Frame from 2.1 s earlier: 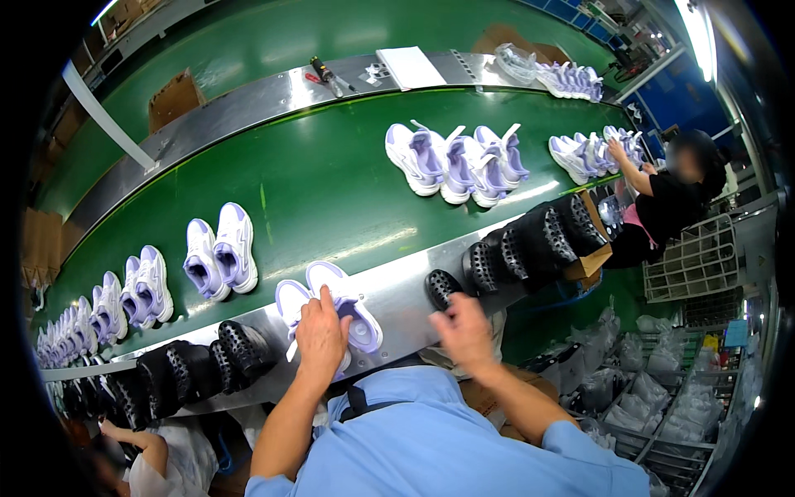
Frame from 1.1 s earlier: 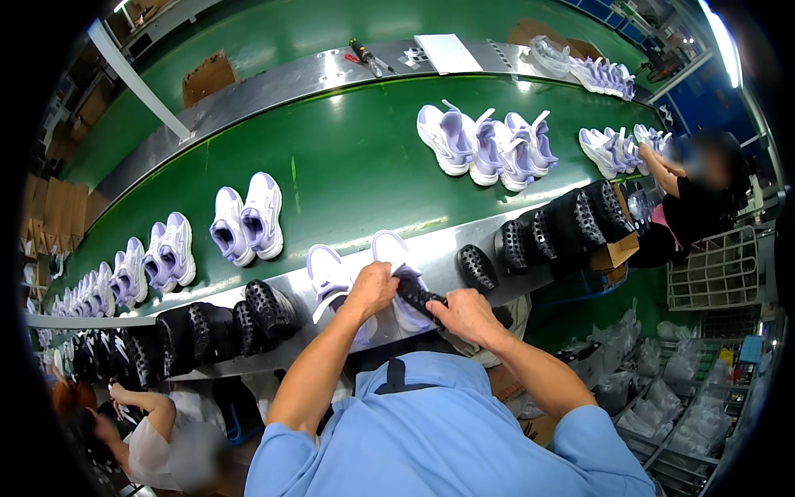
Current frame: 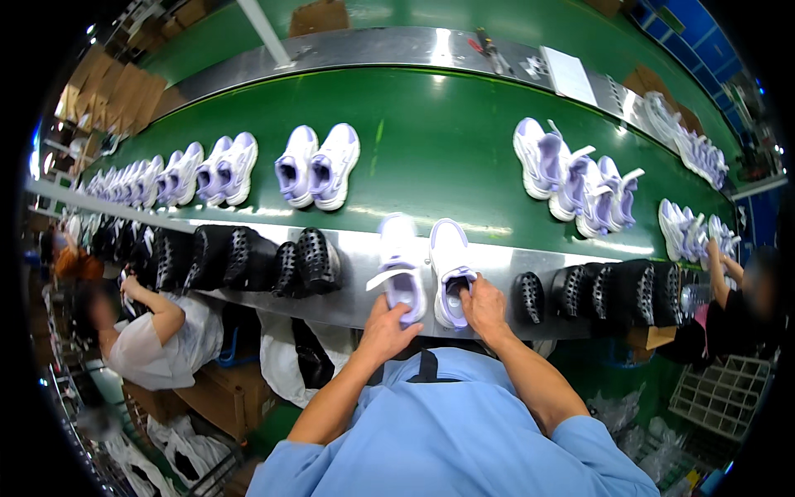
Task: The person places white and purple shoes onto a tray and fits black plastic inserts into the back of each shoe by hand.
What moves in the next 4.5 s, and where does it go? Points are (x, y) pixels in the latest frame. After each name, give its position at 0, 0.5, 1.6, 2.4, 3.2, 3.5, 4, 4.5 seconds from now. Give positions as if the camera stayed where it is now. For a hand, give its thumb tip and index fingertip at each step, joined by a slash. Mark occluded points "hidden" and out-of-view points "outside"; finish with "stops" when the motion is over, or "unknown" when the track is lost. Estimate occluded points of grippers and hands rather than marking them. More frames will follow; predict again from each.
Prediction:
white and purple sneaker: (400, 267) (416, 264) (416, 264) (412, 263) (411, 262) (409, 257) (413, 255) (417, 256)
black perforated plastic insert: (238, 256) (238, 256) (405, 322) hidden hidden hidden hidden hidden
left hand: (417, 327)/(409, 307) (251, 274)/(231, 267) (407, 291)/(401, 279) (413, 276)/(421, 264) (393, 293)/(390, 275) (393, 286)/(390, 268) (391, 282)/(385, 272) (399, 282)/(393, 270)
right hand: (462, 291)/(474, 281) (470, 311)/(483, 311) (405, 348)/(434, 340) (419, 297)/(426, 288) (429, 281)/(421, 263) (426, 280)/(406, 276) (418, 290)/(405, 285) (418, 291)/(400, 282)

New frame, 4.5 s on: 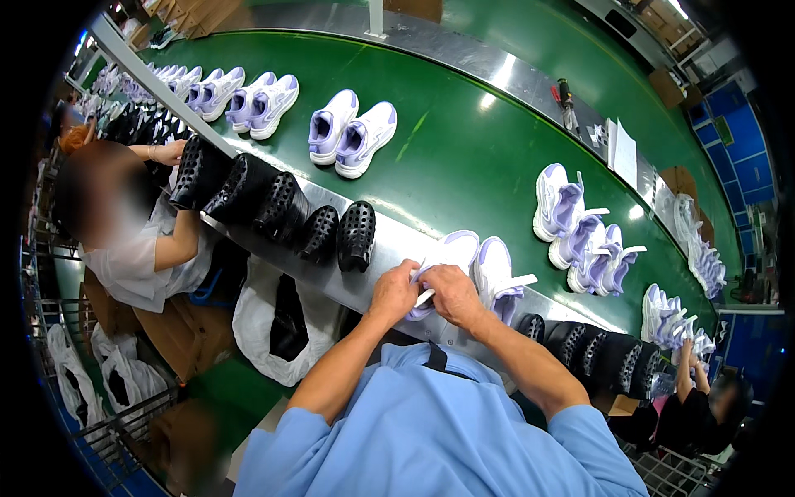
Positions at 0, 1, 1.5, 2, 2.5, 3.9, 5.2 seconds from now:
white and purple sneaker: (447, 263) (430, 265) (430, 263) (431, 292) (404, 319) (415, 272) (410, 271)
left hand: (417, 281)/(416, 267) (427, 302)/(427, 297) (430, 314)/(432, 306) (400, 322)/(393, 298) (373, 322)/(391, 290) (402, 300)/(396, 289) (471, 299)/(457, 303)
right hand: (436, 296)/(423, 282) (468, 259)/(460, 252) (462, 262)/(456, 255) (434, 302)/(432, 295) (420, 322)/(426, 321) (451, 309)/(462, 302) (458, 310)/(459, 319)

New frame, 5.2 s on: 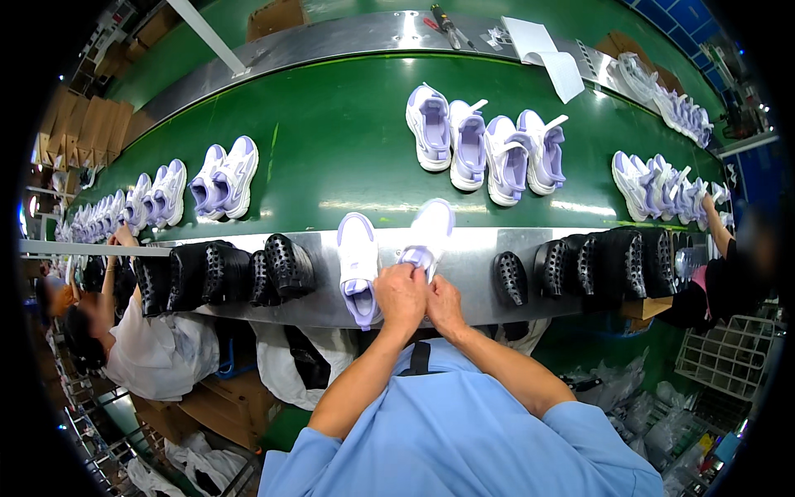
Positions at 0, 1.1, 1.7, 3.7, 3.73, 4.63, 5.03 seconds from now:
white and purple sneaker: (425, 246) (430, 252) (438, 252) (339, 158) stops
white and purple sneaker: (430, 127) (430, 127) (430, 127) (430, 127) (430, 127) (402, 250) (406, 248)
white and purple sneaker: (467, 145) (467, 145) (467, 145) (467, 145) (467, 145) (465, 242) (471, 256)
left hand: (423, 269)/(413, 278) (420, 274)/(414, 281) (429, 281)/(421, 276) (430, 174)/(438, 157) (435, 172)/(443, 155) (457, 252)/(449, 230) (466, 252)/(447, 242)
right hand: (421, 282)/(428, 290) (437, 263)/(442, 271) (448, 274)/(454, 271) (539, 174)/(549, 147) (521, 184)/(529, 152) (459, 298)/(469, 280) (598, 285)/(620, 285)

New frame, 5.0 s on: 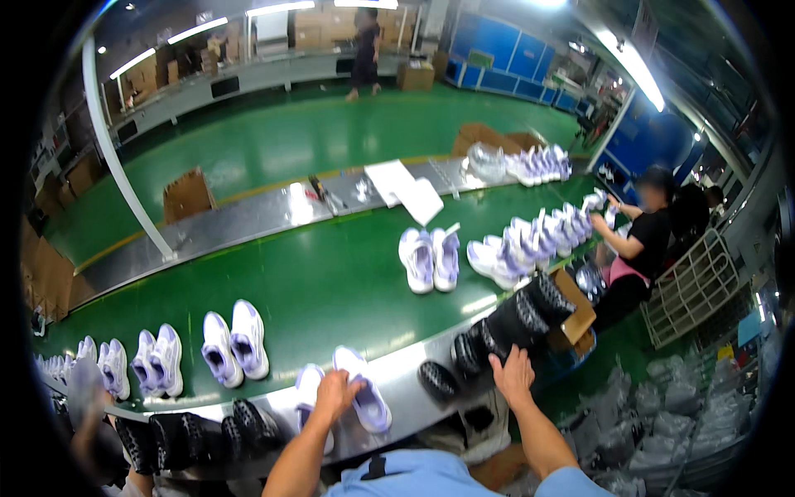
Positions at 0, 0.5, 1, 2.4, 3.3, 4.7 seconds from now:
white and purple sneaker: (311, 398) (311, 398) (311, 398) (329, 392) (305, 386) (331, 391)
white and purple sneaker: (363, 389) (366, 391) (366, 387) (371, 382) (374, 368) (374, 368)
black perforated plastic insert: (493, 340) (498, 341) (390, 404) hidden hidden hidden
black perforated plastic insert: hidden hidden hidden (199, 436) (332, 420) (347, 403)
left hand: (365, 387)/(348, 386) (369, 385)/(354, 385) (374, 377)/(360, 380) (361, 435)/(350, 428) (334, 433)/(316, 418) (342, 397)/(330, 384)
right hand: (491, 360)/(514, 347) (497, 360)/(515, 356) (400, 409)/(420, 412) (382, 397)/(395, 382) (345, 430)/(339, 429) (356, 406)/(356, 394)

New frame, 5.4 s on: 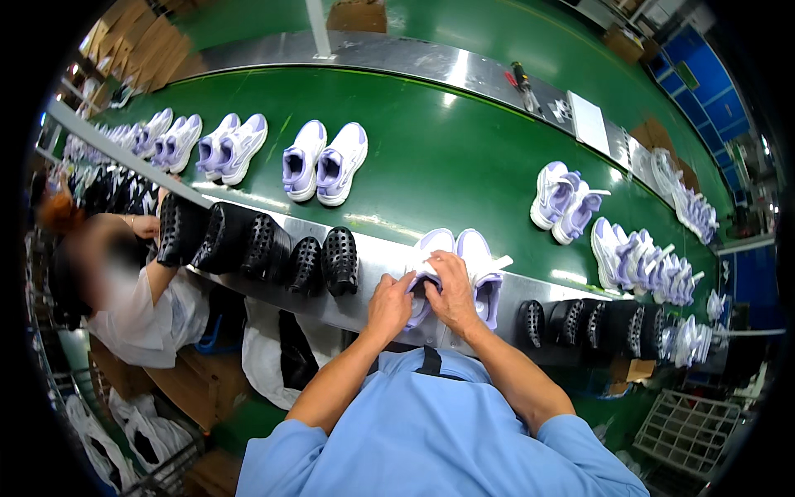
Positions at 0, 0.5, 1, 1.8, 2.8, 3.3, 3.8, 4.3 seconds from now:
white and purple sneaker: (426, 271) (427, 260) (420, 264) (423, 293) (395, 338) (399, 350) (417, 280) (405, 279)
white and purple sneaker: (481, 273) (481, 273) (481, 273) (481, 273) (481, 273) (481, 273) (479, 282) (469, 285)
left hand: (409, 294)/(410, 271) (416, 289)/(421, 272) (421, 305)/(421, 298) (405, 326)/(404, 319) (371, 353)/(374, 318) (375, 357)/(378, 324) (412, 324)/(395, 304) (444, 298)/(442, 291)
right hand: (432, 285)/(433, 263) (441, 251)/(434, 256) (440, 250)/(439, 258) (417, 290)/(435, 291) (419, 345)/(423, 341) (407, 345)/(421, 338) (488, 304)/(499, 296) (461, 309)/(457, 297)

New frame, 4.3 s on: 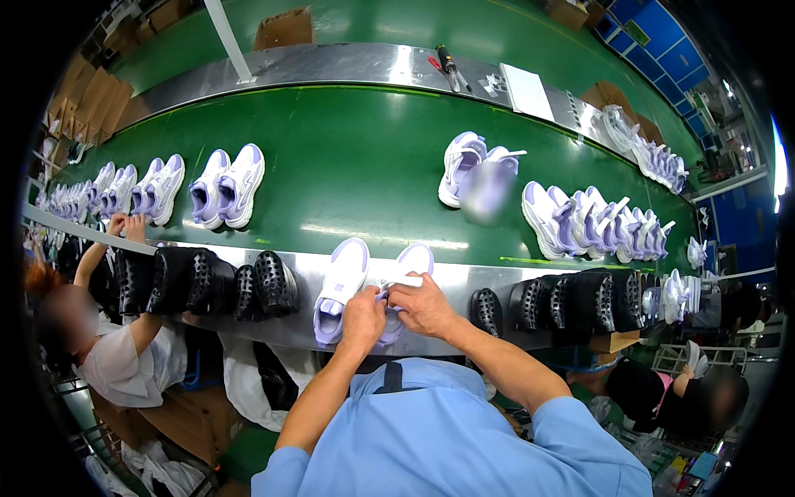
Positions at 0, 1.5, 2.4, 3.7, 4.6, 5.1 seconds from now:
white and purple sneaker: (340, 288) (340, 288) (340, 288) (348, 278) (284, 193) (284, 193)
white and purple sneaker: (405, 283) (395, 288) (398, 288) (395, 279) (326, 190) (326, 190)
white and purple sneaker: (461, 168) (461, 168) (461, 168) (461, 168) (417, 240) (392, 311)
white and purple sneaker: (492, 181) (492, 181) (492, 181) (492, 181) (459, 229) (444, 294)
left hand: (382, 300)/(379, 294) (388, 307)/(384, 317) (388, 318)/(385, 303) (396, 328)/(382, 318) (390, 269)/(376, 228) (409, 293)/(403, 271)
right hand: (400, 310)/(393, 298) (398, 275)/(405, 288) (410, 317)/(415, 309) (429, 287)/(438, 266) (421, 283)/(429, 268) (520, 327)/(541, 321)

